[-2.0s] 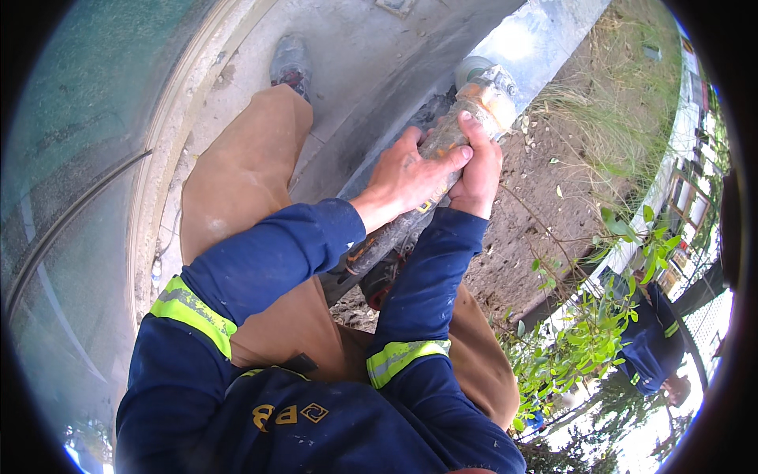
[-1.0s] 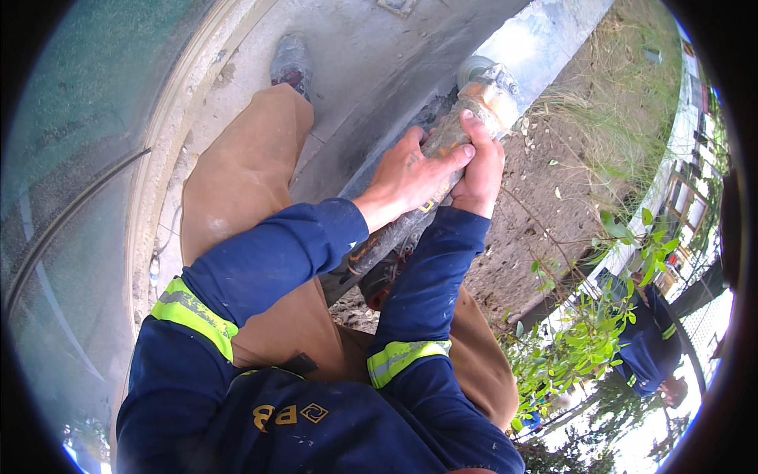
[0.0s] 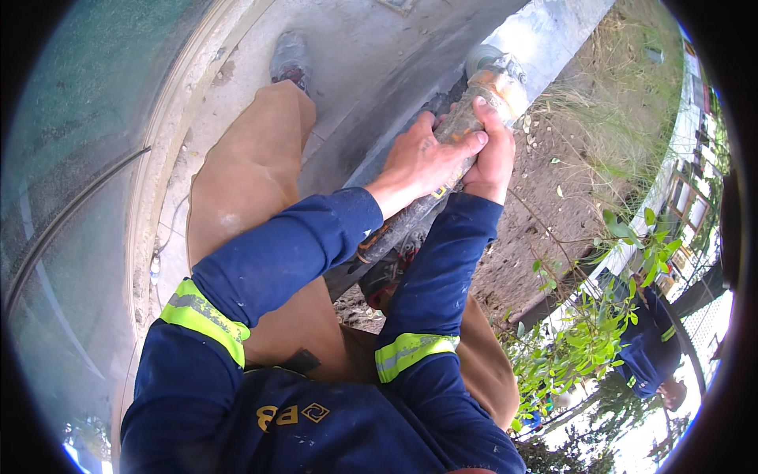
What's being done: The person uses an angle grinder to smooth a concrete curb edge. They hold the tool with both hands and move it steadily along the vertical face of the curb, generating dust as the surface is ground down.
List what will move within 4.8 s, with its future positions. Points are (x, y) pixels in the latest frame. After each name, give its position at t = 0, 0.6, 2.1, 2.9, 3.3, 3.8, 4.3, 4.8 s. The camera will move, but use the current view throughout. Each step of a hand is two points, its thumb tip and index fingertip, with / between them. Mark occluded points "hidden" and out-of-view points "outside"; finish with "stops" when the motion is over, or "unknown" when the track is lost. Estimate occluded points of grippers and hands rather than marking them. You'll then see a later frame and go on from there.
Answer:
dusty orange angle grinder: (454, 139) (447, 155) (463, 134) (465, 127) (469, 123) (471, 135) (473, 117) (478, 117)
left hand: (480, 140)/(436, 131) (477, 160)/(430, 150) (488, 130)/(446, 124) (494, 128)/(444, 119) (498, 130)/(444, 114) (500, 141)/(449, 123) (506, 122)/(451, 107) (508, 122)/(455, 105)
right hand: (478, 102)/(471, 97) (477, 120)/(468, 113) (489, 94)/(481, 87) (492, 89)/(481, 84) (498, 85)/(483, 82) (499, 97)/(484, 95) (502, 76)/(490, 75) (507, 78)/(497, 77)

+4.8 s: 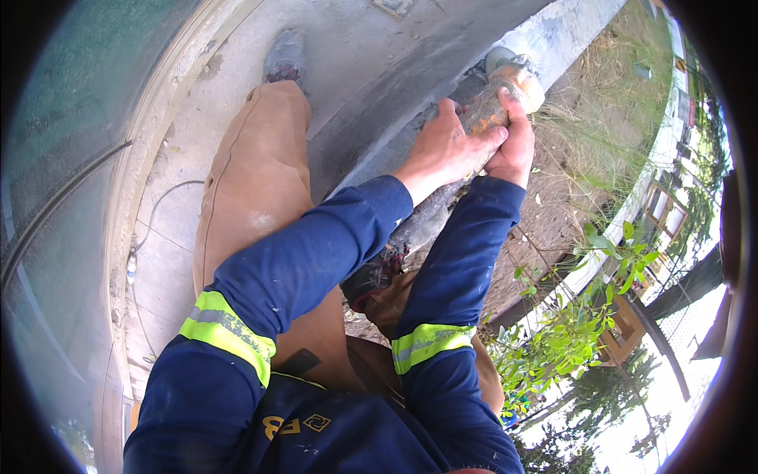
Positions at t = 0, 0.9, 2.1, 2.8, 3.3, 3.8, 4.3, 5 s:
dusty orange angle grinder: (474, 128) (474, 131) (447, 168) (445, 161) (446, 170) (442, 162) stops
left hand: (506, 135)/(451, 115) (506, 139)/(450, 117) (478, 172)/(427, 152) (479, 159)/(426, 157) (480, 160)/(425, 154) (472, 158)/(429, 151) (480, 152)/(430, 147) (485, 153)/(432, 144)
right hand: (505, 92)/(493, 89) (505, 95)/(494, 93) (480, 135)/(473, 127) (468, 130)/(464, 124) (469, 137)/(467, 133) (465, 132)/(461, 129) (468, 129)/(462, 124) (474, 128)/(464, 125)

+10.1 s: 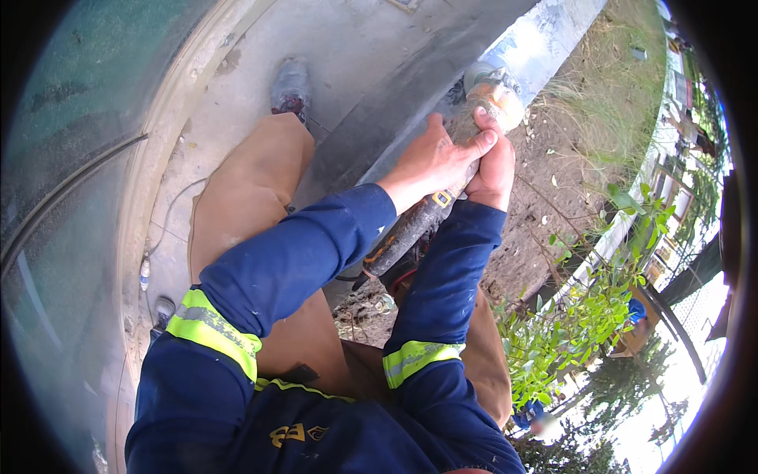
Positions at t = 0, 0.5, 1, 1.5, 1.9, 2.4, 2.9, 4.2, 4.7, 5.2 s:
dusty orange angle grinder: (461, 147) (460, 146) (462, 146) (463, 141) (468, 144) (463, 155) (443, 193) (412, 198) (410, 198) (417, 190)
left hand: (492, 140)/(434, 127) (495, 138)/(438, 123) (494, 137)/(438, 119) (494, 132)/(435, 116) (490, 128)/(429, 103) (409, 45)/(374, 46) (452, 184)/(422, 185) (399, 159)/(391, 184) (398, 161)/(390, 182) (408, 153)/(397, 173)
right hand: (480, 112)/(471, 106) (481, 111)/(470, 106) (482, 109)/(471, 104) (481, 104)/(471, 99) (487, 108)/(476, 101) (488, 109)/(476, 106) (467, 164)/(464, 152) (421, 166)/(429, 153) (418, 167)/(427, 154) (428, 157)/(434, 143)

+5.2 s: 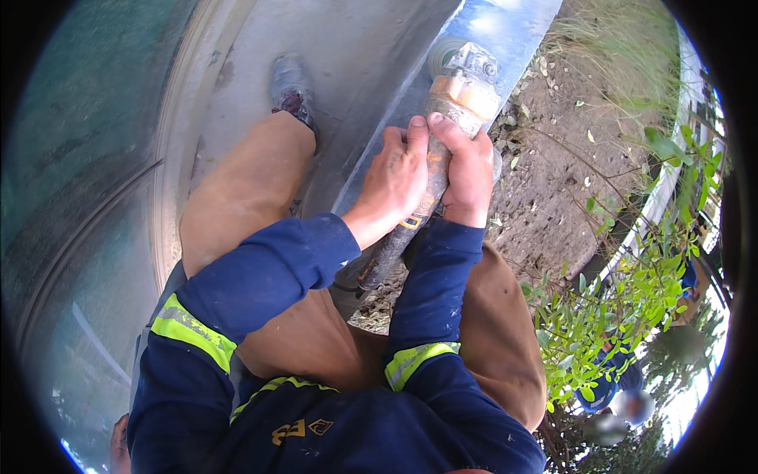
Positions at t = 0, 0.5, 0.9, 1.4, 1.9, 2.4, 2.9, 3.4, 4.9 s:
left hand: (414, 116)/(412, 143) (423, 112)/(415, 137) (420, 105)/(414, 129) (429, 106)/(413, 126) (432, 110)/(414, 131) (430, 115)/(413, 134) (309, 10)/(302, 12) (312, 11)/(308, 11) (459, 135)/(417, 133)
right hand: (436, 116)/(443, 101) (442, 109)/(446, 101) (437, 101)/(441, 94) (444, 103)/(447, 97) (446, 106)/(449, 99) (445, 111)/(448, 102) (432, 125)/(441, 109) (432, 124)/(439, 108) (450, 103)/(448, 95)

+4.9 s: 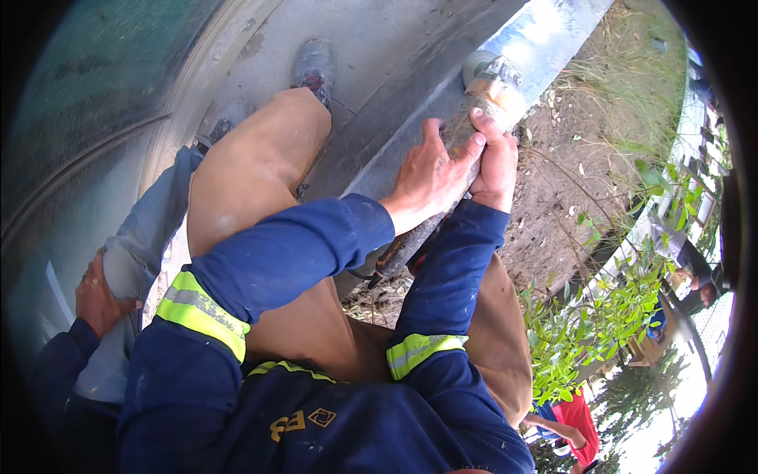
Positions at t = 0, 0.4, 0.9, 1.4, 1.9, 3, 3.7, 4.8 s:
dusty orange angle grinder: (458, 149) (441, 171) (421, 189) (429, 182) (442, 169) (458, 170) (413, 203) (428, 191)
left hand: (484, 139)/(439, 133) (465, 164)/(423, 152) (425, 248)/(399, 184) (433, 234)/(406, 185) (444, 217)/(421, 172) (458, 215)/(436, 172) (418, 251)/(396, 204) (432, 236)/(409, 186)
right hand: (477, 111)/(473, 105) (458, 136)/(457, 124) (422, 171)/(430, 148) (430, 161)/(434, 139) (454, 139)/(449, 127) (471, 138)/(467, 127) (414, 180)/(422, 157) (431, 164)/(436, 143)

